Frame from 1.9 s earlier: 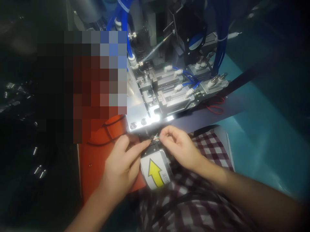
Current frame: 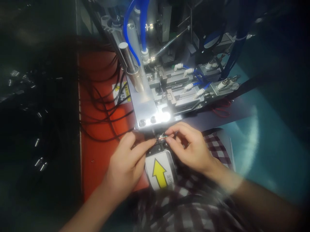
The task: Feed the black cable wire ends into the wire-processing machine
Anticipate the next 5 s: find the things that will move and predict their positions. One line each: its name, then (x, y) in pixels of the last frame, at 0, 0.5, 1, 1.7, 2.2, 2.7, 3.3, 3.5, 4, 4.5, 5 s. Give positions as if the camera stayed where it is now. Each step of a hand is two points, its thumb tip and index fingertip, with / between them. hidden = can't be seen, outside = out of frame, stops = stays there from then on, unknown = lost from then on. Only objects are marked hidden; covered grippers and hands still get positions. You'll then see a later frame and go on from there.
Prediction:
right hand: (169, 138)/(166, 136) (171, 138)/(171, 140) (169, 137)/(168, 139) (168, 134)/(167, 138) (165, 137)/(166, 139) (166, 135)/(165, 139) (165, 135)/(166, 139) (164, 135)/(165, 138) (163, 135)/(164, 139) (165, 134)/(165, 140) (168, 136)/(167, 137)

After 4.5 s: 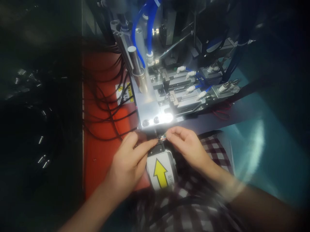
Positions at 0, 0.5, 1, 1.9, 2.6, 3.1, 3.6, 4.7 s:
right hand: (166, 134)/(166, 140) (169, 136)/(168, 137) (171, 139)/(168, 140) (169, 135)/(169, 139) stops

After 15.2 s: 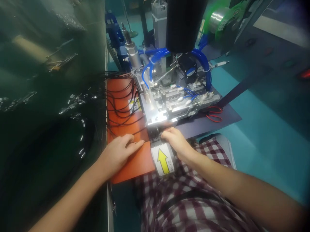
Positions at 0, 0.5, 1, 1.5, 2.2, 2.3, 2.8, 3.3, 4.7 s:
black cable with stripped wire ends: (148, 141) (146, 142) (146, 142) (146, 141) (147, 142) (147, 142) (144, 143) (143, 144) (141, 135)
left hand: (130, 147)/(143, 142) (129, 148)/(141, 143) (127, 148)/(140, 143) (126, 149)/(141, 143) (127, 149)/(140, 143) (128, 149)/(140, 143) (129, 148)/(137, 145) (125, 150)/(136, 146) (125, 149)/(136, 137)
right hand: (162, 136)/(165, 135) (162, 136)/(164, 135) (167, 145)/(156, 139) (176, 140)/(164, 134) (167, 129)/(171, 140) (165, 130)/(170, 139) (183, 136)/(183, 145) (196, 142)/(194, 150) (186, 167)/(191, 175)

